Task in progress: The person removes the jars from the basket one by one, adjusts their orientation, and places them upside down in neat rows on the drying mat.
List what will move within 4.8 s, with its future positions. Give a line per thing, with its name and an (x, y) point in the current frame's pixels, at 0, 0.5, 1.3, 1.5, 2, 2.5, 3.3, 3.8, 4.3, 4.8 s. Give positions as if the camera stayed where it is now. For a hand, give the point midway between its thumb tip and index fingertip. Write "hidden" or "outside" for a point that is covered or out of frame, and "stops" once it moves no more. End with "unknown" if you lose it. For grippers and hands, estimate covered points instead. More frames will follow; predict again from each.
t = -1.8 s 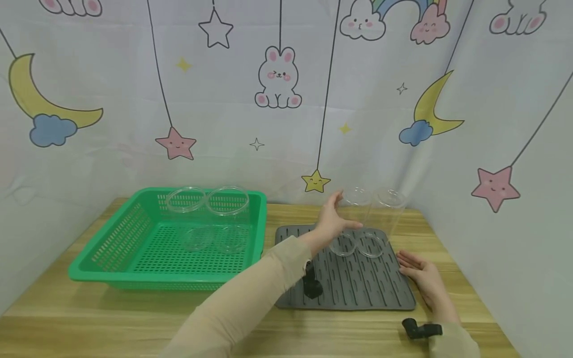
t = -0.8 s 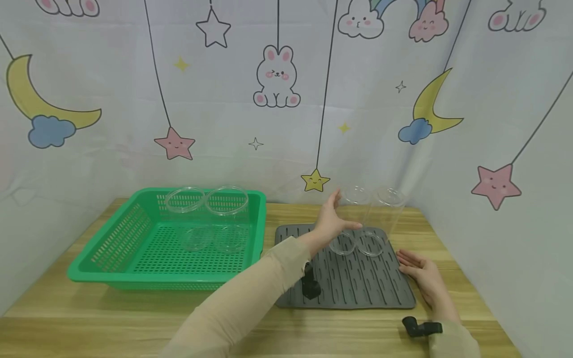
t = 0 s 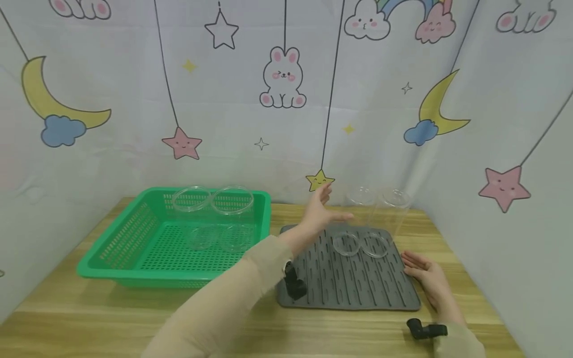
slim clear plastic jar: (198, 218) (198, 218) (198, 218) (198, 218) (198, 218) (198, 218) (196, 218) (197, 217) (194, 216) (185, 209)
left hand: (336, 196) (316, 193) (248, 181) (219, 173) (178, 176) (180, 197) (188, 209) (192, 211) (189, 209) (183, 199)

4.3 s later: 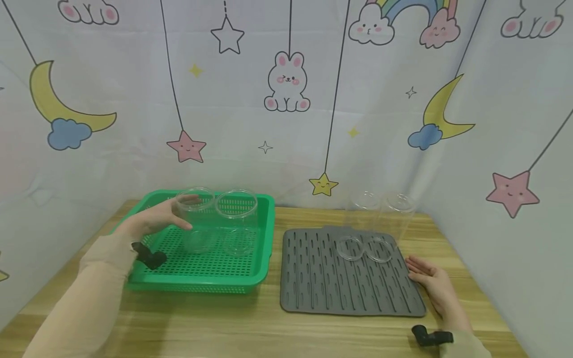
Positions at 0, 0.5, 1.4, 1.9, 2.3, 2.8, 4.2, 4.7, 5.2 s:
slim clear plastic jar: (198, 219) (189, 212) (187, 192) (204, 191) (222, 192) (247, 207) (292, 243) (295, 242) (301, 241)
left hand: (193, 212) (187, 202) (192, 182) (213, 181) (234, 188) (269, 207) (306, 247) (310, 246) (304, 234)
right hand: (401, 262) (401, 262) (411, 246) (418, 230) (411, 220) (382, 219) (317, 241) (321, 238) (326, 235)

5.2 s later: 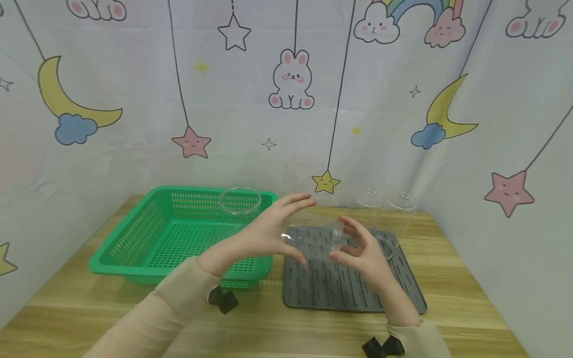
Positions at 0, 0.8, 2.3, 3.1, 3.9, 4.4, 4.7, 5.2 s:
slim clear plastic jar: (304, 237) (319, 221) (312, 213) (310, 214) (309, 207) (314, 201) (315, 202) (319, 210)
left hand: (307, 230) (276, 200) (287, 204) (286, 200) (287, 189) (298, 186) (305, 189) (312, 196)
right hand: (329, 232) (345, 223) (336, 225) (332, 229) (358, 221) (415, 214) (426, 218) (418, 233)

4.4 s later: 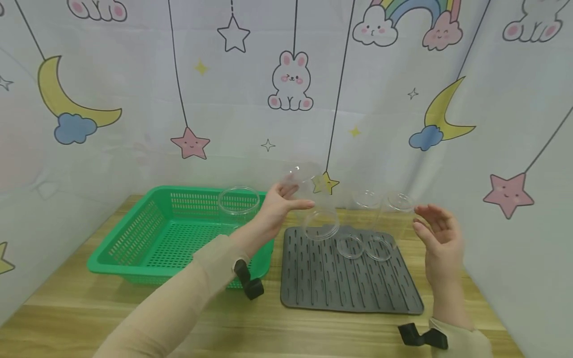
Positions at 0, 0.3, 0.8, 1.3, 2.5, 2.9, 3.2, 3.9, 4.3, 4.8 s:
slim clear plastic jar: (312, 202) (313, 202) (317, 210) (318, 218) (320, 224) stops
left hand: (297, 187) (304, 190) (311, 196) (312, 204) (316, 213) (316, 213) (316, 214) (315, 215) (311, 212) (304, 211)
right hand: (412, 215) (423, 219) (415, 234) (409, 252) (401, 257) stops

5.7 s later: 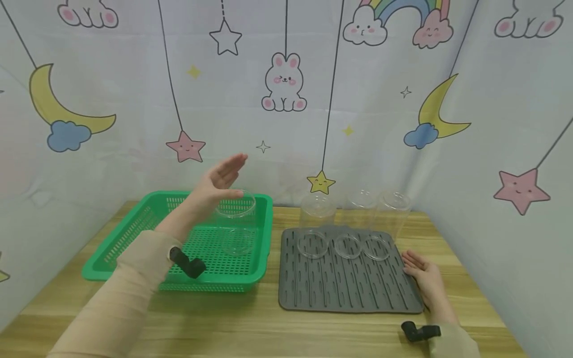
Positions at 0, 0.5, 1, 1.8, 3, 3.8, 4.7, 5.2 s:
wide clear plastic jar: (236, 223) (236, 223) (236, 223) (237, 225) (230, 215) (242, 197) (265, 201) (282, 217)
left hand: (240, 175) (215, 177) (216, 198) (227, 211) (222, 201) (233, 184) (268, 193) (293, 213)

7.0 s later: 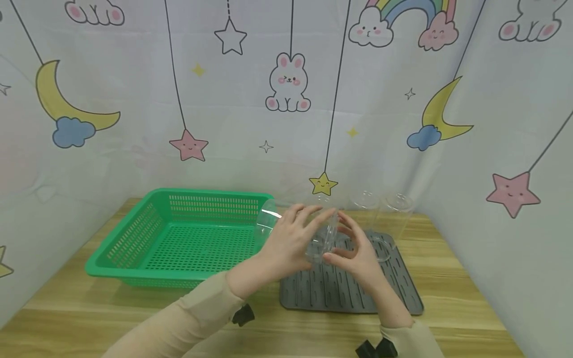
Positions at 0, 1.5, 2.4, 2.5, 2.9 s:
wide clear plastic jar: (297, 230) (321, 217) (313, 215) stops
left hand: (319, 239) (267, 201) (278, 208) stops
right hand: (326, 230) (349, 220) (338, 221) stops

